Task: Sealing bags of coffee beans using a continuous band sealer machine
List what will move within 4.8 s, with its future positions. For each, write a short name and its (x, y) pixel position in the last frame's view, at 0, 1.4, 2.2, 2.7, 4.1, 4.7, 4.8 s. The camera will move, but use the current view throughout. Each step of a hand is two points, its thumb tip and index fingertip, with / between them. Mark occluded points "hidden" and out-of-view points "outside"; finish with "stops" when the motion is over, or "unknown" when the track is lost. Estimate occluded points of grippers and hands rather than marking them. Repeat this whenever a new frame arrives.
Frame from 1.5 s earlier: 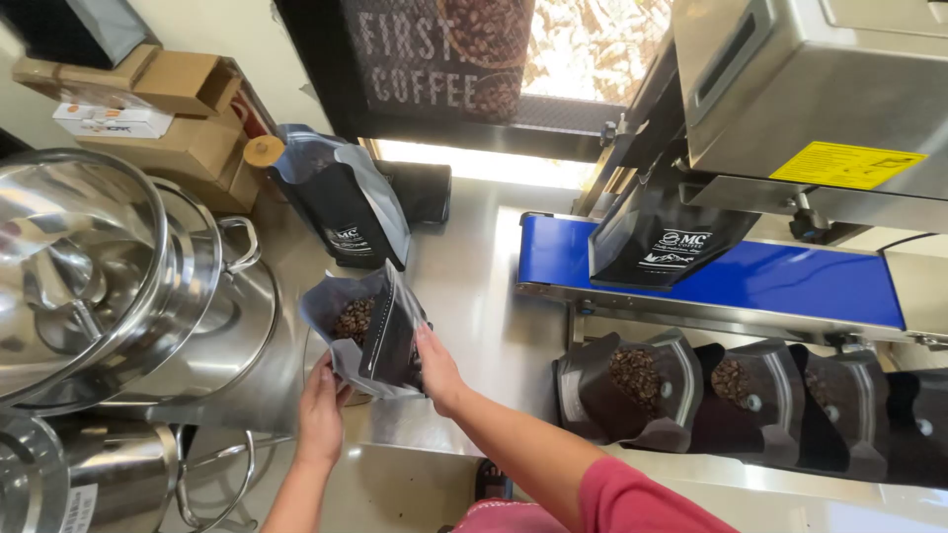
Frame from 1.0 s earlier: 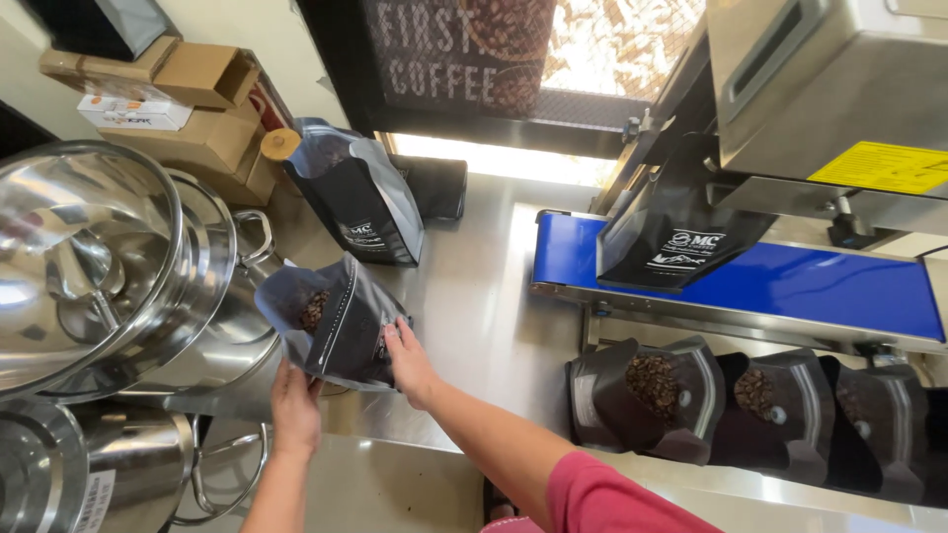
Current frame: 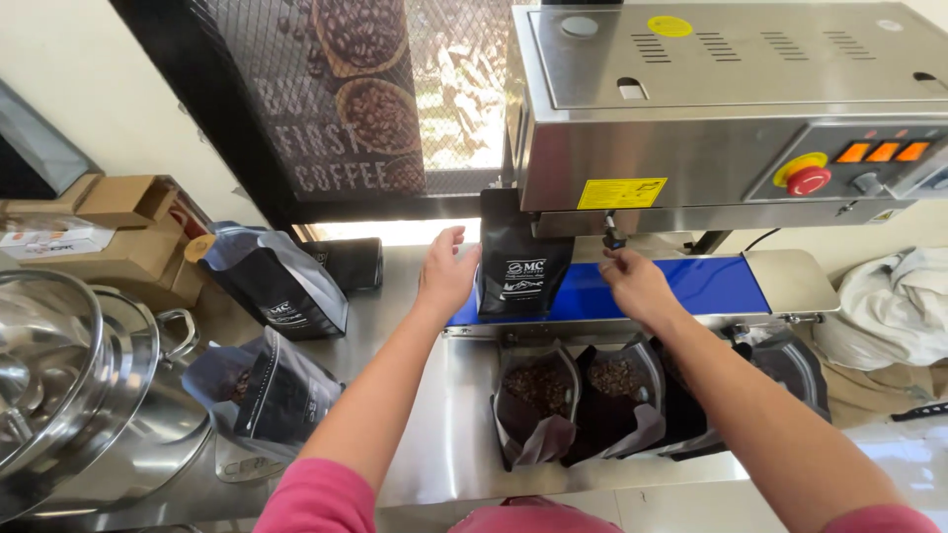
black MC coffee bag: (521, 259) (495, 252) (480, 250) (465, 250) (399, 348) (396, 416) (400, 426)
left hand: (477, 249)/(462, 232) (462, 230)/(452, 217) (449, 224)/(447, 219) (426, 227)/(432, 229) (366, 311)/(367, 340) (362, 395)/(369, 418) (370, 413)/(379, 428)
right hand: (602, 267)/(603, 255) (545, 270)/(546, 266) (527, 249)/(530, 258) (511, 249)/(521, 265) (465, 300)/(467, 289) (442, 376)/(436, 371) (445, 389)/(444, 387)

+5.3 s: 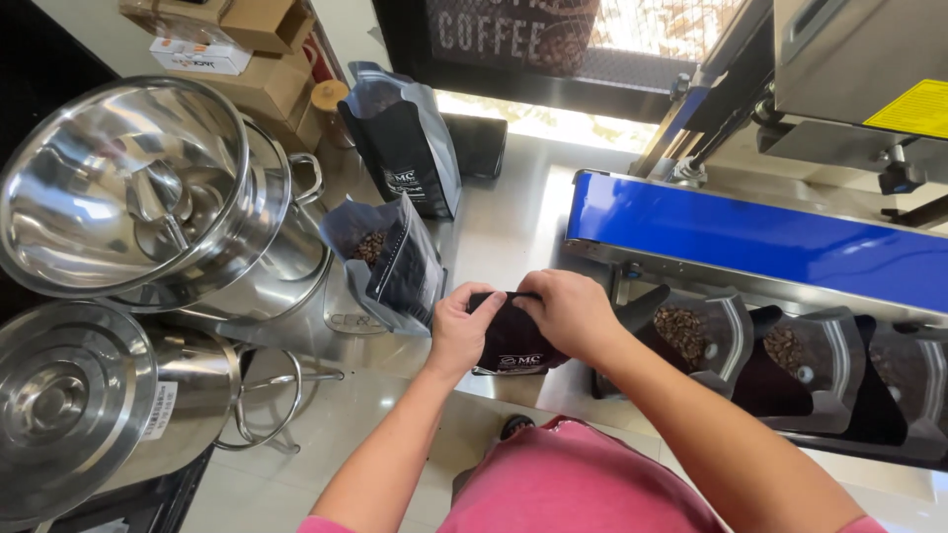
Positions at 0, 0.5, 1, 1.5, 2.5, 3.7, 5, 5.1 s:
black MC coffee bag: (515, 338) (524, 328) (524, 333) (579, 334) (597, 319) (641, 343) stops
left hand: (501, 295)/(498, 293) (480, 282)/(490, 282) (494, 281)/(500, 285) (594, 256)/(601, 262) (535, 290)/(570, 298) outside outside outside
right hand: (521, 302)/(523, 293) (569, 292)/(561, 287) (560, 311)/(562, 303) (595, 349)/(606, 352) (747, 451)/(736, 435) outside outside outside

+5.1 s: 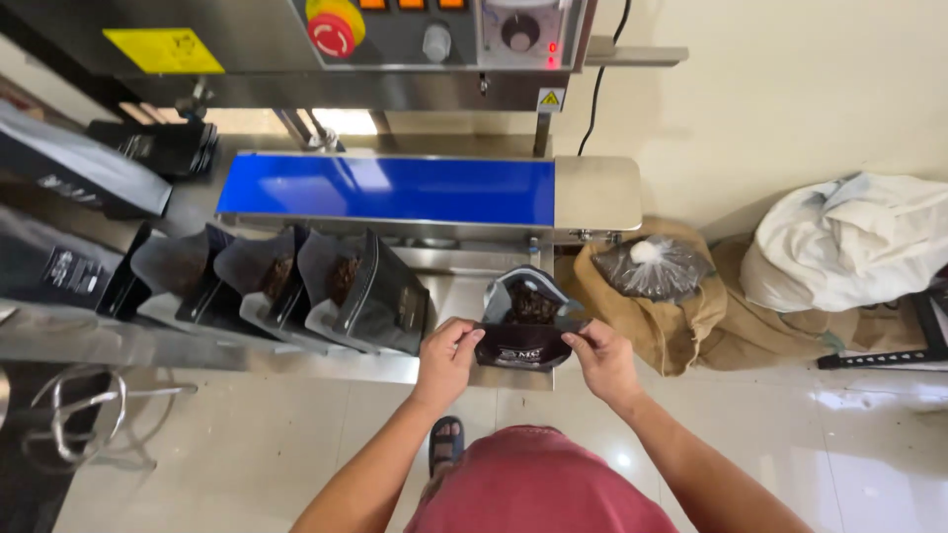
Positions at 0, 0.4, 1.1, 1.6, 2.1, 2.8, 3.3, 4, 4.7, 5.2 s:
black MC coffee bag: (524, 323) (522, 326) (517, 319) (513, 306) (514, 313) (517, 333) (517, 330) (513, 331) (509, 323) (501, 317)
left hand: (480, 329)/(479, 338) (458, 330)/(467, 322) (480, 295)/(477, 307) (507, 306)/(502, 296) (489, 291)/(483, 294) (487, 327)/(474, 336) (476, 344)/(470, 347) (469, 306)/(481, 301) (495, 313)/(488, 310) (472, 295)/(453, 255)
right hand: (566, 334)/(572, 342) (589, 335)/(580, 320) (572, 321)/(579, 327) (529, 308)/(538, 307) (558, 292)/(558, 291) (552, 328)/(558, 340) (551, 346)/(554, 349) (560, 314)/(574, 319) (534, 315)/(535, 311) (535, 288)/(557, 258)

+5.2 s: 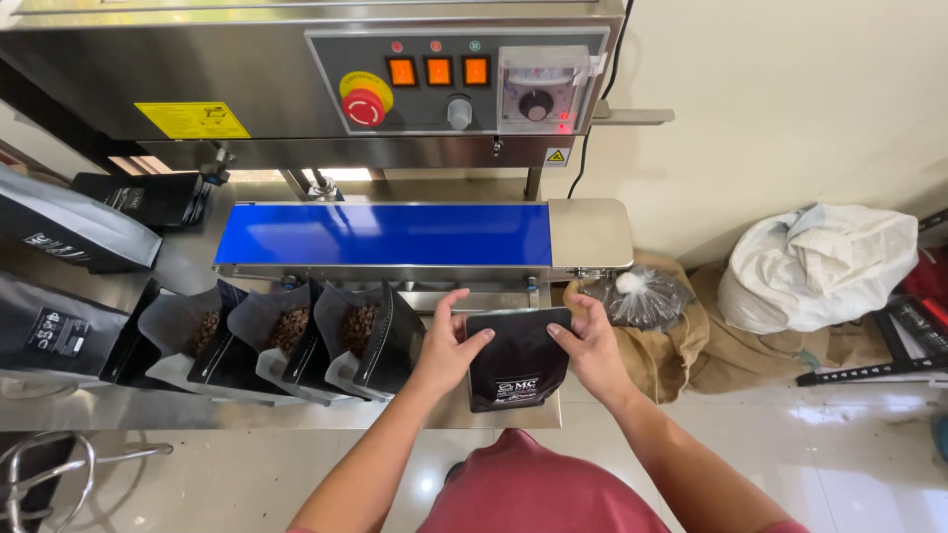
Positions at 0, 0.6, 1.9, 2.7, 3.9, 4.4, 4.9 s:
black MC coffee bag: (517, 358) (517, 368) (515, 379) (517, 381) (522, 360) stops
left hand: (487, 338)/(465, 299) (513, 355)/(509, 343) (511, 353)/(503, 355) (505, 353)/(503, 350) (498, 339)/(505, 352) (509, 358)/(505, 359) (509, 360)/(504, 361)
right hand: (548, 328)/(565, 297) (537, 334)/(545, 327) (537, 367)/(545, 369) (574, 369)/(556, 341) (550, 341)/(547, 350) (567, 331)/(556, 351) (542, 338)/(542, 357)

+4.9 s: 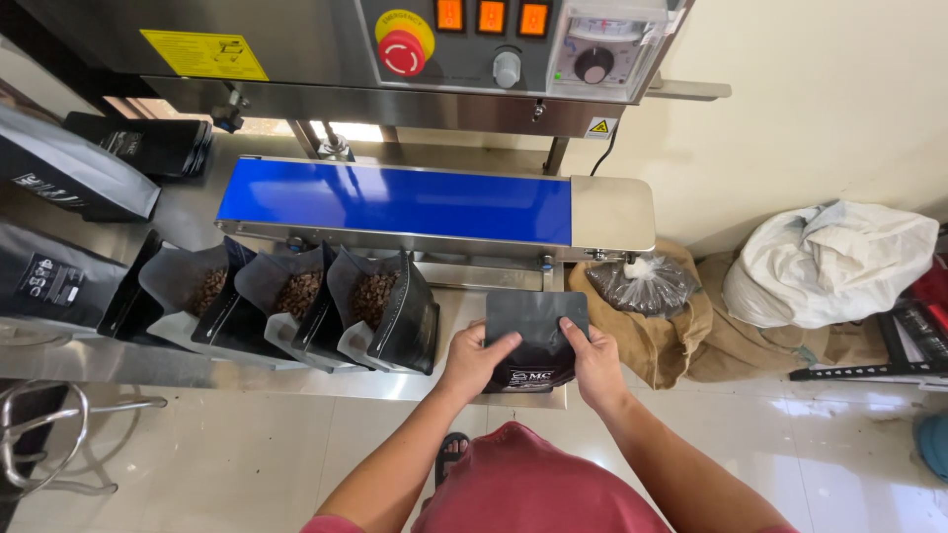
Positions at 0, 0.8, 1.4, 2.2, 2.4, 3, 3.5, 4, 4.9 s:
black MC coffee bag: (533, 341) (533, 338) (535, 339) (541, 342) (536, 345) (605, 285) (641, 184) (635, 177) (632, 172)
left hand: (521, 337)/(515, 337) (521, 301)/(522, 306) (528, 325)/(527, 325) (499, 310)/(505, 337) (495, 314)/(498, 345) (594, 266)/(586, 261) (633, 162)/(629, 166) (617, 135)/(606, 130) (604, 144)/(570, 124)
right hand: (557, 317)/(555, 336) (573, 288)/(569, 305) (580, 292)/(575, 297) (576, 299)/(576, 304) (564, 335)/(560, 343) (652, 245)/(644, 253) (691, 146)/(680, 153) (685, 132)/(673, 142) (667, 138)/(670, 141)

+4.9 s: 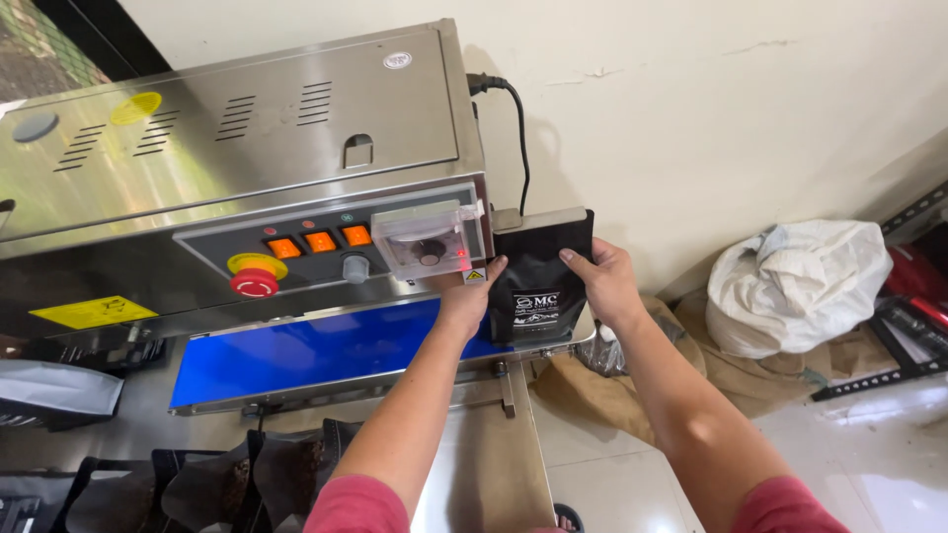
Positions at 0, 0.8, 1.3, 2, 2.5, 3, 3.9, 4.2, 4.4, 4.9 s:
black MC coffee bag: (539, 281) (534, 286) (523, 287) (505, 294) (491, 298) (484, 303) (464, 311) (459, 311) (456, 314) (445, 315)
left hand: (508, 261)/(477, 246) (508, 262)/(480, 246) (488, 260)/(478, 247) (470, 264)/(463, 254) (458, 268)/(452, 259) (445, 273)/(439, 265) (423, 280)/(422, 275) (419, 282)/(418, 278) (415, 282)/(415, 279) (402, 280)/(404, 280)
right hand: (556, 249)/(560, 251) (553, 245)/(555, 247) (542, 244)/(543, 250) (525, 241)/(525, 245) (523, 245)/(517, 258) (522, 246)/(517, 251) (497, 249)/(493, 259) (490, 249)/(489, 258) (485, 252)/(484, 256) (478, 257)/(477, 254)

